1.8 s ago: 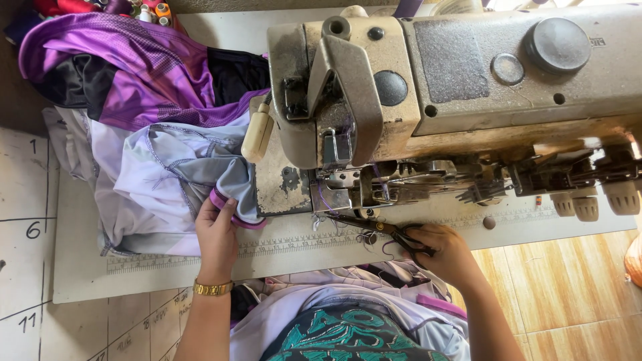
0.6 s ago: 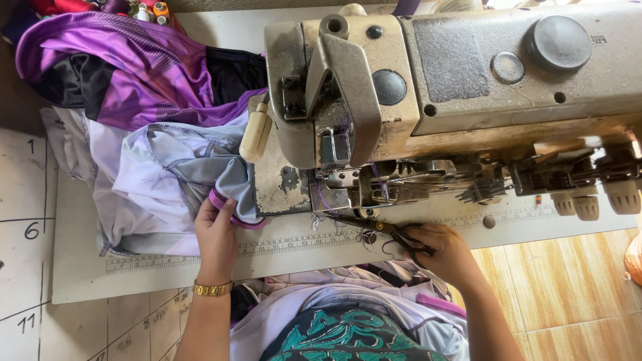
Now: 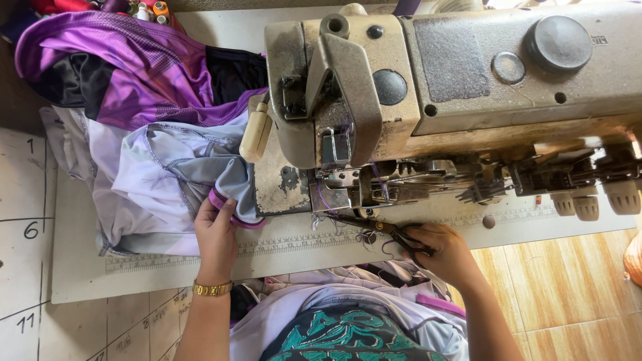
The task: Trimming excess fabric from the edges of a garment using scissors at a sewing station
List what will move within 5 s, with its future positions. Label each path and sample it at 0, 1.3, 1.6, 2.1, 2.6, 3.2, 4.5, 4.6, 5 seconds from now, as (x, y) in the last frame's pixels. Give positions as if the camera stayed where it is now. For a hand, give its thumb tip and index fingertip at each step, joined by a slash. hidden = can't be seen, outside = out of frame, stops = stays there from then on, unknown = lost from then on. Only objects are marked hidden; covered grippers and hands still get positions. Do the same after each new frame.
black-handled scissors: (384, 230) (383, 228) (377, 252) (331, 229) (348, 235) (356, 242) (353, 247) stops
purple, white and black garment: (159, 140) (159, 140) (167, 137) (171, 158) (174, 164) (173, 160) stops
left hand: (232, 198)/(227, 189) (233, 197)/(228, 188) (242, 211)/(241, 197) (307, 263)/(299, 266) (244, 237)/(240, 234) (280, 239)/(259, 214) (284, 227)/(260, 209) (286, 227)/(260, 209) (290, 229)/(263, 208)
right hand: (417, 254)/(409, 232) (417, 254)/(408, 233) (412, 275)/(400, 258) (316, 268)/(329, 259) (330, 264)/(342, 261) (355, 281)/(375, 271) (357, 285)/(385, 275) stops

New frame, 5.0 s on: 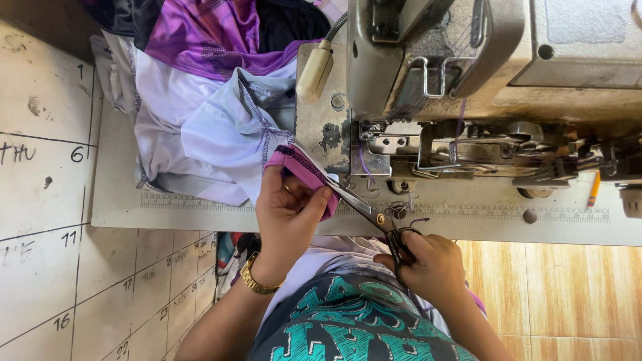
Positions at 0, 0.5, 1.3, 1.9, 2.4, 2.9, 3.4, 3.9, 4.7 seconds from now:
black-handled scissors: (381, 221) (379, 217) (377, 219) (376, 215) (376, 212) (375, 210) (375, 207) (377, 211) (373, 213)
left hand: (326, 191)/(302, 165) (330, 195)/(303, 162) (320, 185)/(312, 181) (329, 188)/(322, 191) (334, 191)/(327, 194) (337, 194)/(330, 200) (337, 193)/(332, 201) (305, 176)/(304, 183) (324, 187)/(319, 194)
right hand: (376, 258)/(414, 256) (374, 255)/(413, 254) (372, 260)/(406, 254) (372, 256)/(403, 250) (371, 253)/(401, 246) (367, 252)/(406, 250) (373, 244)/(406, 243) (372, 250)/(405, 247) (366, 253)/(405, 251)

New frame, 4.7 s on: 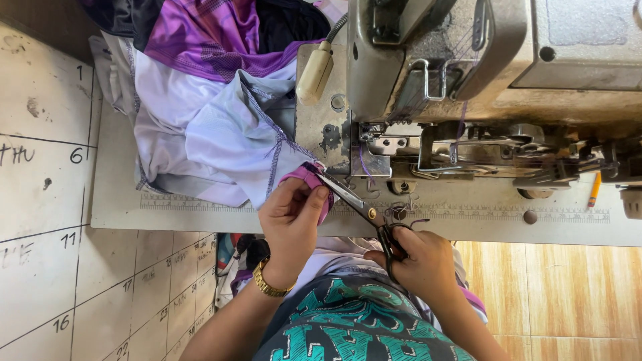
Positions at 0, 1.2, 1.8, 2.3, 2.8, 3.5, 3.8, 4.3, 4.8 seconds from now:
left hand: (323, 189)/(318, 196) (315, 183)/(307, 180) (317, 182)/(308, 180) (317, 183)/(308, 183) (313, 183)/(304, 188) (315, 183)/(309, 190) (319, 182)/(312, 187) (317, 184)/(312, 189) (314, 185)/(303, 191)

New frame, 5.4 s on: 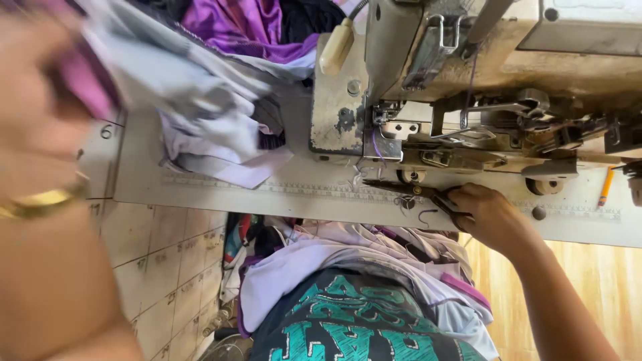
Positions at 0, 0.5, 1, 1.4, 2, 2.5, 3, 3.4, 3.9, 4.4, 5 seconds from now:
purple, white and black garment: (211, 80) (168, 104) (169, 99) (233, 124) (244, 111) (241, 106) (244, 106) (246, 108) (242, 111) (273, 106) (273, 109)
left hand: (181, 86)/(138, 56) (162, 106)/(134, 76) (160, 110)/(157, 91) (264, 96)/(276, 94) (313, 210)/(312, 182) (331, 157)/(303, 88) (316, 190)/(316, 186) (300, 223)/(300, 211) outside (335, 176)/(334, 169) (351, 210)/(343, 213)
right hand: (460, 219)/(451, 201) (318, 228)/(304, 183) (245, 208)/(249, 203) (385, 192)/(371, 201) (358, 209)/(350, 220) (378, 208)/(368, 215) (393, 187)/(389, 190) (363, 222)/(350, 215) (358, 259)/(366, 253) (358, 193)/(351, 196) (348, 214)/(353, 204)

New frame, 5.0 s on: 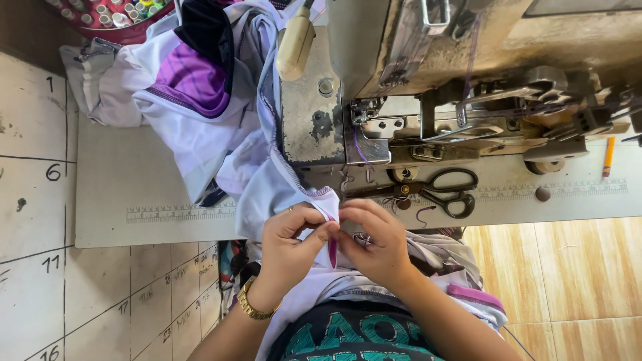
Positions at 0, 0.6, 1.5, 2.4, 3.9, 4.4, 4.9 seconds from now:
purple, white and black garment: (229, 122) (226, 126) (225, 133) (227, 139) (229, 103) (222, 103) (220, 104)
left hand: (336, 224)/(328, 228) (303, 216)/(311, 228) (234, 261)/(238, 256) (297, 267)/(299, 256) (329, 74)/(328, 72) (339, 63)/(329, 41) (362, 52)/(340, 4)
right hand: (333, 229)/(338, 217) (356, 225)/(362, 196) (361, 210)/(353, 208) (365, 212)/(363, 215) (373, 164)/(355, 155) (371, 156)/(358, 153) (376, 150)/(360, 149)

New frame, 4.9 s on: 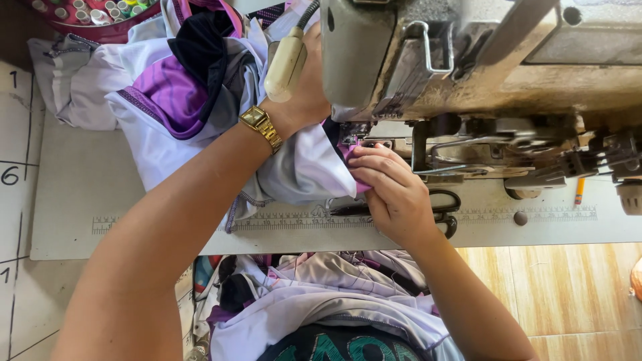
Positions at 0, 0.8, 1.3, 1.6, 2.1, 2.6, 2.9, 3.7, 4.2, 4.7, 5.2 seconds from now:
purple, white and black garment: (206, 118) (177, 134) (180, 137) (179, 140) (182, 132) (175, 134) (189, 139) (191, 121) (192, 115) (186, 108) (185, 124)
left hand: (355, 73)/(336, 25) (306, 161)/(291, 193) (281, 191)/(322, 165) (297, 182)/(285, 217) (320, 188)/(269, 203) (349, 198)/(295, 201) (313, 130)/(303, 145) (305, 161)/(338, 155) (306, 151)/(336, 143) (283, 120)/(323, 116) (299, 233)/(272, 239)
right hand: (367, 176)/(351, 174) (347, 195)/(350, 181) (346, 246)/(341, 233) (349, 206)/(342, 193) (350, 212)/(357, 218) (359, 193)/(350, 189) (381, 178)/(372, 175) (361, 209)/(352, 210) (352, 196)/(347, 199) (351, 184)/(343, 182) (330, 237)/(331, 227)

